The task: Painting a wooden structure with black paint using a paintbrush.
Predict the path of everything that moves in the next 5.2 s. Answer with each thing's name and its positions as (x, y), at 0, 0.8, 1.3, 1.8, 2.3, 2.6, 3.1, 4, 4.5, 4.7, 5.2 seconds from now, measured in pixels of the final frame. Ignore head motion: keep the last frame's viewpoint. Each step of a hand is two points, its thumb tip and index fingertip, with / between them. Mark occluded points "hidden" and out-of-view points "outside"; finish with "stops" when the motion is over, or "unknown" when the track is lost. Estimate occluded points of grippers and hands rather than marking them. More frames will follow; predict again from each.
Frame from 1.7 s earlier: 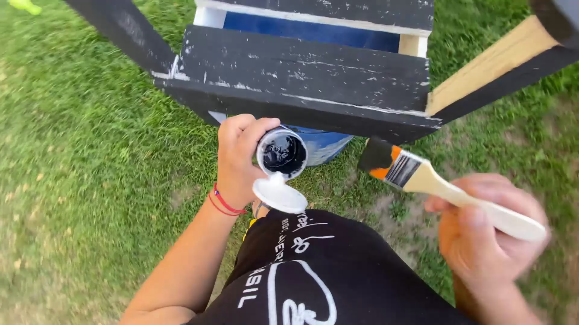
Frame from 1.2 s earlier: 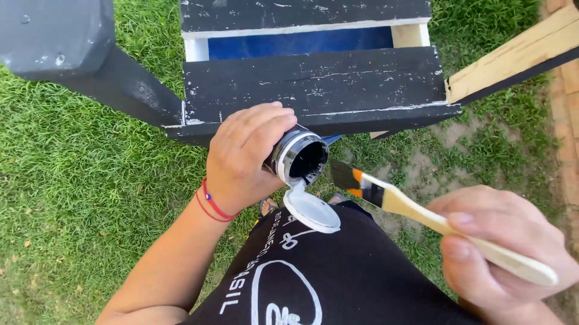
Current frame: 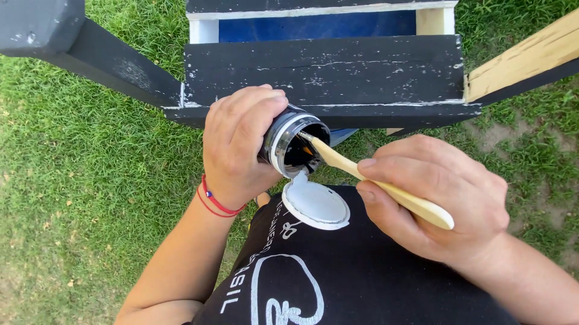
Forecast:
black paint jar with white flip lid: (294, 143) (244, 119) (264, 97) (264, 102) (244, 112) (239, 112) (242, 111) (240, 113) (234, 113) (229, 111) (226, 112)
paintbrush with wooden handle: (357, 171) (290, 141) (387, 100) (447, 103) (485, 76) (496, 63) (495, 50) (469, 68) (519, 33) (478, 54) (504, 56)
left hand: (302, 134)/(281, 101) (244, 102)/(230, 81) (271, 99)/(253, 63) (281, 120)/(260, 73) (258, 133)/(245, 81) (253, 135)/(243, 78) (255, 132)/(248, 76) (253, 135)/(244, 75) (247, 134)/(238, 77) (243, 131)/(232, 74) (242, 135)/(229, 77)
right hand: (363, 175)/(368, 164) (281, 165)/(306, 132) (425, 105)/(424, 100) (425, 137)/(434, 118) (452, 80)/(466, 85) (460, 65)/(484, 49) (466, 51)/(472, 34) (448, 64)/(451, 54) (490, 29)/(498, 14) (439, 59)/(448, 44) (470, 56)/(480, 42)

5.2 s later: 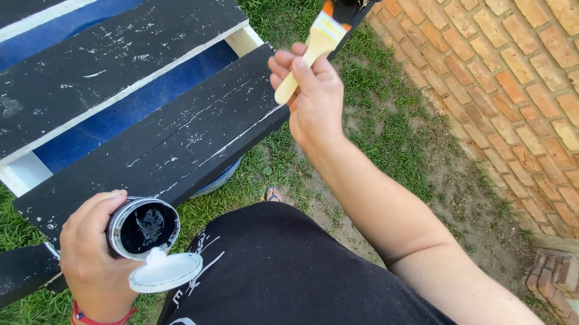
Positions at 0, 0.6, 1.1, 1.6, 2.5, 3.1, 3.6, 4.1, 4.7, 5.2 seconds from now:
black paint jar with white flip lid: (143, 229) (146, 223) (146, 226) (148, 225) (149, 228) (155, 223) (160, 221) (166, 215) (161, 221) (175, 204)
paintbrush with wooden handle: (316, 50) (326, 51) (320, 65) (320, 74) (301, 70) (310, 48) (306, 60) (304, 79) (289, 92) (305, 100)
left hand: (176, 234)/(118, 197) (179, 241)/(121, 191) (175, 241)/(118, 193) (176, 238)/(121, 193) (175, 231)/(123, 197) (180, 224)/(128, 188) (185, 225)/(136, 188) (192, 223)/(142, 180) (186, 226)/(137, 187) (195, 205)/(157, 172)
right hand: (298, 60)/(294, 47) (309, 59)/(306, 46) (304, 74)/(300, 63) (305, 83)/(301, 74) (291, 76)/(286, 67) (300, 48)/(293, 41) (292, 66)/(288, 56) (293, 83)/(287, 74) (279, 97)/(271, 88) (293, 116)/(285, 102)

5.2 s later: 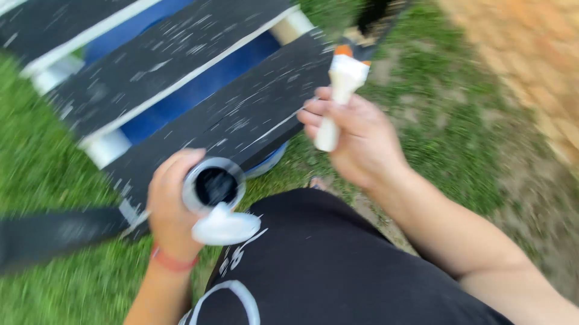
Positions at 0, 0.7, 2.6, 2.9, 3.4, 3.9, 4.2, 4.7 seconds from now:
black paint jar with white flip lid: (214, 186) (283, 144) (276, 135) (275, 133) (275, 128) (265, 119) (252, 128) (237, 137)
paintbrush with wooden handle: (342, 90) (406, 104) (327, 131) (303, 123) (300, 122) (389, 59) (370, 71) (346, 85)
left hand: (231, 188)/(200, 156) (298, 150)/(274, 114) (289, 133)/(260, 104) (290, 132)/(258, 102) (286, 125)/(257, 99) (276, 123)/(248, 92) (277, 136)/(242, 99) (264, 141)/(230, 108)
right hand: (327, 107)/(322, 93) (407, 121)/(394, 128) (339, 138)/(336, 130) (309, 129)/(303, 115) (306, 126)/(301, 112) (450, 60)/(428, 50) (375, 115)/(378, 88) (326, 110)/(331, 94)

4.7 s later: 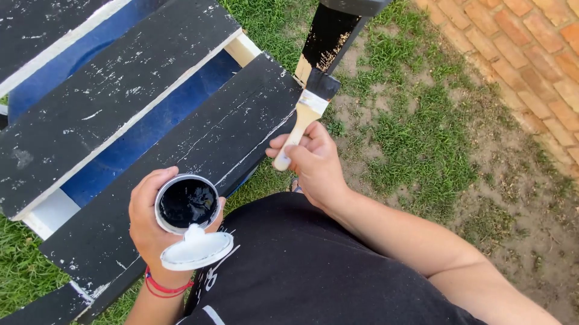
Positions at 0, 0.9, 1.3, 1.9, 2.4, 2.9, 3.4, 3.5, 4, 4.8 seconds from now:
black paint jar with white flip lid: (187, 205) (180, 209) (181, 208) (181, 207) (183, 209) (184, 213) (189, 215) stops
paintbrush with wooden handle: (305, 119) (285, 86) (297, 89) (307, 96) (323, 71) (324, 77) (330, 83) (328, 93) (350, 83) (301, 132)
left hand: (221, 200)/(173, 175) (217, 206)/(165, 176) (219, 207)/(166, 174) (219, 205)/(168, 174) (221, 207)/(170, 176) (222, 211)/(170, 180) (225, 212)/(175, 183) stops
right hand: (287, 148)/(291, 129) (263, 109)/(263, 92) (272, 111)/(273, 94) (278, 120)/(279, 104) (287, 102)/(288, 81) (297, 103)/(298, 83) (306, 120)/(300, 101) (308, 127)/(301, 109) (328, 117)/(321, 97) (293, 154)/(285, 145)

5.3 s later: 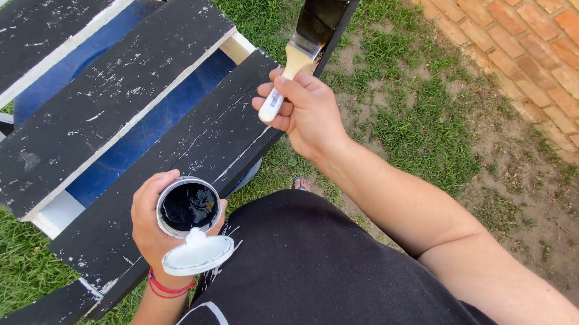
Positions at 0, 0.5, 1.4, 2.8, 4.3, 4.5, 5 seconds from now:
paintbrush with wooden handle: (294, 66) (281, 103) (282, 95) (293, 74) (276, 100) (282, 60) (285, 94)
right hand: (279, 83)/(271, 77) (272, 108)/(265, 107) (272, 102)/(265, 100) (277, 87)/(270, 82) (269, 103)/(261, 99) (270, 72)/(263, 68) (268, 105)/(266, 99)

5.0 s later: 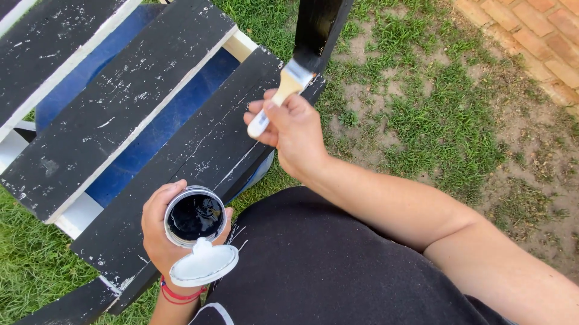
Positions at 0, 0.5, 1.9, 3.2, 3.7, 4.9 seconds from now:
black paint jar with white flip lid: (195, 217) (199, 215) (192, 216) (180, 236) (184, 232) (190, 231)
paintbrush with wooden handle: (284, 92) (288, 93) (337, 103) (342, 97) (308, 121) (313, 92)
left hand: (230, 210)/(181, 186) (232, 210)/(186, 185) (226, 209)/(179, 186) (198, 235)/(159, 208) (204, 238)/(163, 204) (213, 234)/(168, 204)
right hand: (268, 104)/(265, 98) (274, 105)/(267, 98) (338, 115)/(336, 129) (351, 105)/(355, 132) (305, 136)/(300, 137) (306, 95)/(306, 90)

